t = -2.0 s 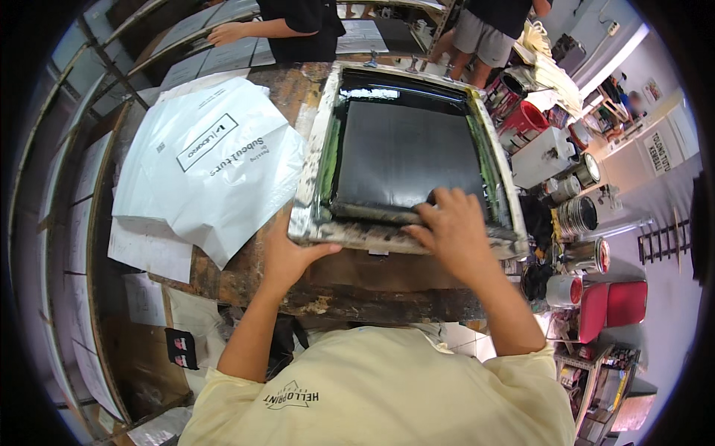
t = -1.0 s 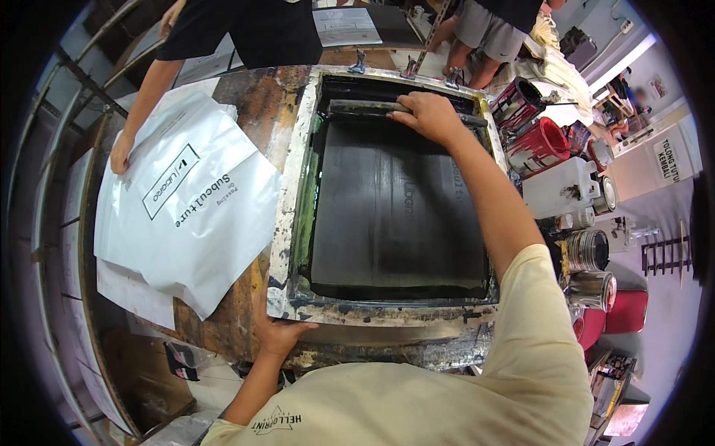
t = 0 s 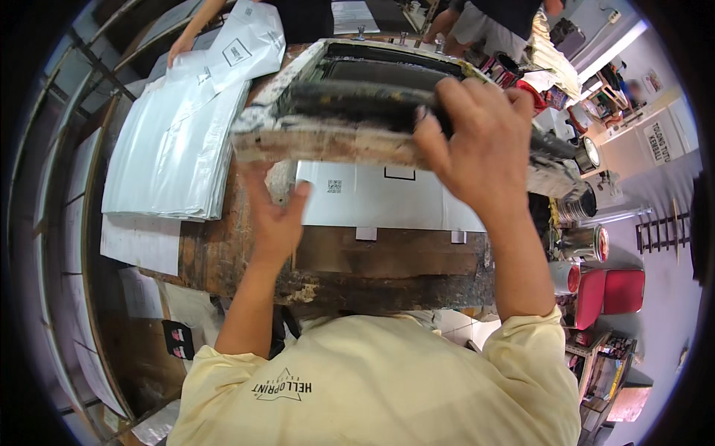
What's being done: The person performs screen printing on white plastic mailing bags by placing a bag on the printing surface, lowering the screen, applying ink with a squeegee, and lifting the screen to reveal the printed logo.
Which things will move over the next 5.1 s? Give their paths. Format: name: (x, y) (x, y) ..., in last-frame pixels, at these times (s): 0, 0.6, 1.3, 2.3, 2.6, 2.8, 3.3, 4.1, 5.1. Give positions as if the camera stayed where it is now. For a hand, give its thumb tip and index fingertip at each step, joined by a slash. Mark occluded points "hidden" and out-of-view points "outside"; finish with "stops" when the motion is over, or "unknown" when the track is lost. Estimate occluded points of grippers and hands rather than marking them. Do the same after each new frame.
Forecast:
wooden screen printing frame: (397, 98) (362, 46) (353, 56) (391, 142) (389, 149) (389, 153) (388, 145) (394, 111) (367, 74)
black ink-stained squeegee: (422, 110) (417, 14) (412, 20) (395, 222) (396, 193) (395, 128) (400, 83) (414, 160) (431, 45)
white plastic mailing bag: (389, 190) (397, 145) (271, 172) (200, 147) stops
left hand: (318, 190)/(271, 153) (363, 193)/(334, 163) (152, 168)/(144, 144) (320, 245)/(289, 205) (316, 257)/(287, 217) (318, 261)/(286, 216) (323, 258)/(277, 212) (307, 190)/(260, 154) (356, 235)/(315, 202)
right hand: (422, 118)/(446, 110) outside/(453, 24) (454, 21)/(472, 14) (389, 238)/(397, 219) (389, 208)/(388, 180) (387, 140)/(390, 122) (385, 87)/(396, 81) (410, 170)/(429, 153) (438, 47)/(458, 41)

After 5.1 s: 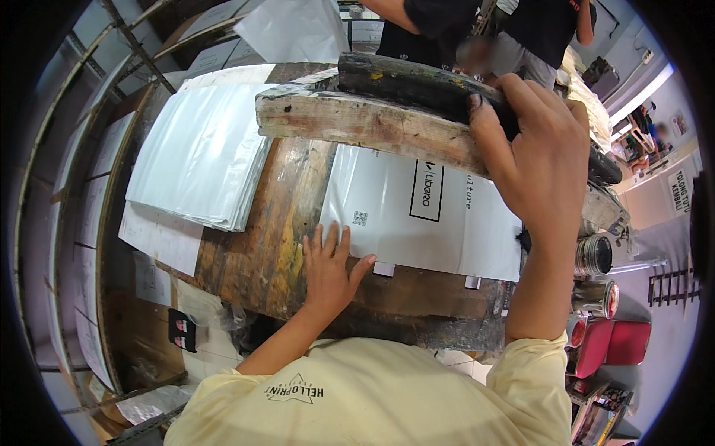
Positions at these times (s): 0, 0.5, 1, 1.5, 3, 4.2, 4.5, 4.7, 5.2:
wooden screen printing frame: (408, 125) (410, 124) (403, 115) (407, 111) (419, 185) (427, 182) (431, 147) (393, 140) (428, 98)
black ink-stained squeegee: (475, 103) (479, 99) (481, 98) (478, 100) (425, 179) (431, 254) (464, 164) (464, 122) (465, 70)
white plastic mailing bag: (422, 203) (412, 215) (397, 196) (275, 160) (233, 147) (233, 147) (233, 147) (233, 147) hidden
left hand: (375, 268)/(339, 229) (393, 257)/(361, 217) (292, 193)/(283, 170) (171, 143)/(171, 123) (334, 287)/(310, 244) (336, 255)/(304, 213) (341, 225)/(300, 177) (373, 276)/(337, 230) (378, 276)/(338, 233)
right hand: (482, 108)/(502, 100) (480, 103)/(506, 107) (486, 102)/(512, 107) (492, 110)/(517, 107) (418, 190)/(423, 170) (418, 260)/(439, 245) (455, 169)/(487, 166) (471, 130)/(501, 127) (478, 67)/(510, 80)

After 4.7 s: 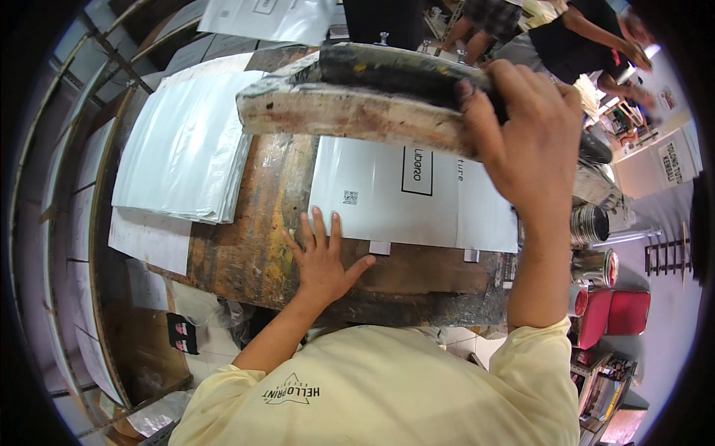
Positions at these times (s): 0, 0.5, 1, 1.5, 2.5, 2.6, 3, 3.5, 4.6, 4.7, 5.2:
wooden screen printing frame: (385, 106) (421, 59) (411, 41) (389, 66) (417, 142) (420, 154) (412, 160) (412, 159) (437, 124) (436, 113) (463, 56)
black ink-stained squeegee: (458, 85) (458, 31) (471, 15) (454, 29) (431, 193) (425, 226) (415, 195) (422, 90) (469, 114) (474, 88) (493, 27)
white plastic mailing bag: (413, 187) (413, 187) (431, 159) (321, 183) (203, 163) stops
left hand: (370, 255)/(331, 211) (376, 255)/(331, 214) (386, 190)/(366, 157) (189, 158)/(187, 131) (330, 226)/(301, 177) (333, 245)/(308, 207) (328, 267)/(298, 221) (331, 269)/(291, 224) (317, 180)/(273, 136) (348, 223)/(304, 174) (373, 252)/(338, 212)
right hand: (466, 91)/(497, 89) (471, 25)/(503, 41) outside/(504, 32) (489, 40)/(511, 36) (425, 207)/(443, 178) (412, 238)/(426, 216) (404, 210)/(411, 188) (408, 92)/(417, 86) (456, 121)/(486, 112) (468, 83)/(492, 82) (491, 7)/(507, 42)

